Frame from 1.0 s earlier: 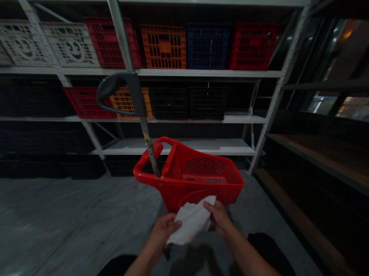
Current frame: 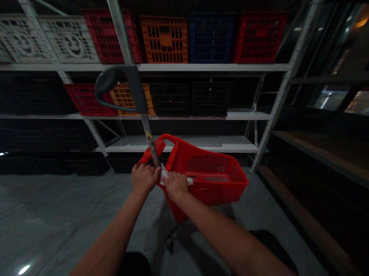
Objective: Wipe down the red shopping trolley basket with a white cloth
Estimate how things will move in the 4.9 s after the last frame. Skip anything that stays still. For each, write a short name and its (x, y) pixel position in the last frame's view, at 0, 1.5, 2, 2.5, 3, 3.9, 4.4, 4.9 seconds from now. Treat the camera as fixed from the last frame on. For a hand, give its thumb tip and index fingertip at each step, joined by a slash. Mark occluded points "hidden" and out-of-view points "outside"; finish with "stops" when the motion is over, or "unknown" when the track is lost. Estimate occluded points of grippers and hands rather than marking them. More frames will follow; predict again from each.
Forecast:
red shopping trolley: (196, 178) (196, 177) (195, 177) (191, 179) (193, 175) (188, 169) (181, 173) (181, 173)
white cloth: (172, 179) (177, 176) (175, 178) (224, 187) (179, 179) (213, 182) (223, 196) (218, 201)
left hand: (159, 167)/(155, 170) (159, 168)/(155, 172) (160, 168)/(155, 172) (154, 166)/(149, 169) (157, 166)/(152, 169) (200, 176)/(199, 173) (189, 183)/(188, 186) (193, 186)/(191, 189)
right hand: (167, 176)/(171, 173) (171, 174)/(171, 178) (171, 173)/(171, 177) (214, 184)/(214, 186) (175, 174)/(175, 177) (203, 184)/(202, 177) (222, 192)/(218, 191) (215, 206)/(210, 203)

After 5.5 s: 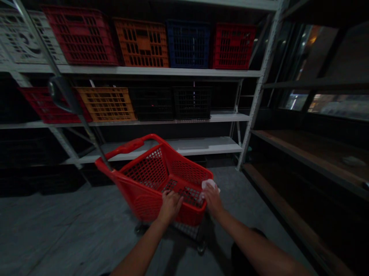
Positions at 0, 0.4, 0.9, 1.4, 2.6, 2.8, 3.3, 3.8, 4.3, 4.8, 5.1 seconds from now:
red shopping trolley: (162, 182) (167, 184) (171, 182) (171, 183) (166, 188) (169, 190) (169, 196) (175, 193) (174, 190) (169, 190) (165, 195)
white cloth: (209, 187) (202, 210) (206, 195) (219, 179) (198, 190) (199, 190) (195, 170) (199, 216) (191, 189) (164, 235) (194, 172)
left hand: (182, 197)/(182, 203) (177, 204)/(176, 210) (174, 199)/(174, 204) (192, 213)/(187, 216) (183, 219)/(178, 225) (182, 227)/(177, 232) (167, 247)/(161, 253) (165, 229)/(164, 234) (179, 228)/(173, 236) (158, 232)/(153, 239) (138, 237)/(133, 247)
right hand: (206, 193)/(200, 192) (201, 216)/(195, 213) (209, 198)/(203, 194) (223, 182)/(219, 175) (200, 192)/(196, 191) (197, 187)/(195, 190) (192, 170)/(194, 167) (204, 209)/(200, 198) (193, 191)/(190, 192) (168, 224)/(170, 223) (196, 170)/(193, 167)

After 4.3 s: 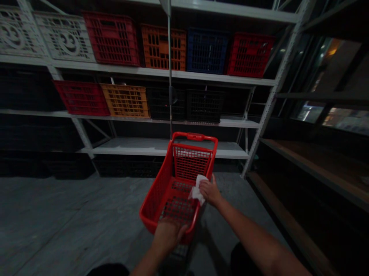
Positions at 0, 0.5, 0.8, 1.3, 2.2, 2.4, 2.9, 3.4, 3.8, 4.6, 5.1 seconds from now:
red shopping trolley: (182, 188) (177, 187) (173, 191) (173, 189) (173, 192) (172, 192) (172, 192) (170, 187) (170, 184) (166, 185) (170, 187)
white cloth: (198, 189) (171, 230) (203, 173) (188, 192) (206, 172) (220, 160) (215, 167) (224, 158) (220, 171) (216, 155) (221, 164)
left hand: (185, 225)/(179, 232) (165, 225)/(160, 232) (146, 228)/(141, 236) (166, 210)/(161, 214) (153, 211)/(149, 217) (151, 210)/(147, 217) (147, 211)/(144, 216) (183, 184)/(182, 186) (195, 178)/(190, 183) (188, 185)/(184, 187) (186, 191)/(182, 193)
right hand: (200, 191)/(197, 192) (175, 220)/(176, 219) (204, 171)/(202, 168) (176, 198)/(174, 193) (205, 176)/(201, 170) (220, 161)/(218, 155) (215, 169)/(212, 162) (227, 161)/(232, 157) (206, 171)/(207, 162) (217, 160)/(214, 155) (227, 168)/(220, 165)

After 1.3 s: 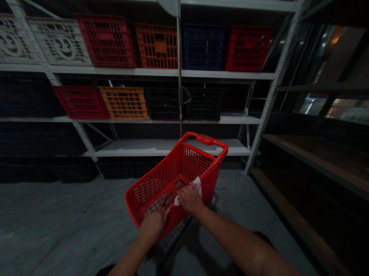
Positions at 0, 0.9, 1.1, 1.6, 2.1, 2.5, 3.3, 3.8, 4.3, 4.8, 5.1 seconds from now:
red shopping trolley: (176, 189) (176, 191) (175, 191) (174, 191) (173, 187) (172, 184) (169, 185) (173, 187) (176, 183) (175, 179) (174, 180)
white cloth: (190, 191) (208, 171) (221, 158) (217, 165) (226, 156) (222, 168) (218, 153) (223, 162) (225, 170) (216, 156) (214, 149)
left hand: (169, 209)/(165, 214) (157, 211)/(153, 217) (155, 210)/(151, 217) (150, 211)/(149, 216) (185, 183)/(184, 186) (197, 177)/(192, 182) (191, 184)/(186, 186) (188, 190)/(185, 192) (213, 186)/(209, 181) (207, 185)/(202, 191) (206, 184)/(202, 190)
right hand: (179, 197)/(177, 192) (207, 175)/(202, 168) (221, 159)/(219, 153) (217, 167)/(214, 161) (228, 158)/(234, 154) (208, 170)/(209, 160) (218, 158)/(215, 153) (229, 166)/(221, 163) (230, 160)/(224, 165) (210, 160)/(205, 158) (209, 153)/(206, 155)

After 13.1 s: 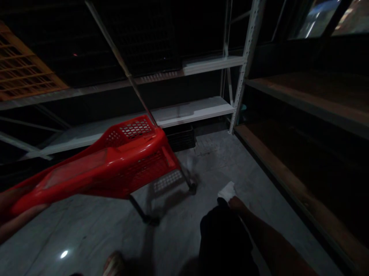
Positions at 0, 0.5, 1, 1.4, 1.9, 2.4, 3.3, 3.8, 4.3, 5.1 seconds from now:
red shopping trolley: hidden hidden hidden (95, 174) (63, 192) (64, 191) outside (4, 218) (15, 213) (39, 200)
white cloth: (227, 192) (221, 181) (218, 174) (115, 173) (131, 174) (113, 198) (78, 188) outside (46, 187) (83, 207)

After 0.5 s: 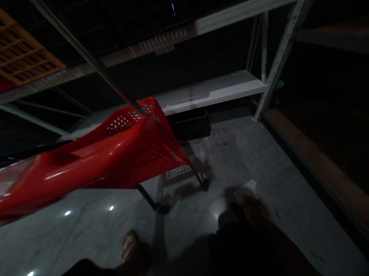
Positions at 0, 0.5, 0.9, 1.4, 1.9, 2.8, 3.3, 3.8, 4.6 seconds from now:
red shopping trolley: hidden hidden (44, 190) outside outside hidden outside outside outside
white cloth: (241, 196) (240, 182) outside (71, 210) (32, 260) outside hidden hidden outside

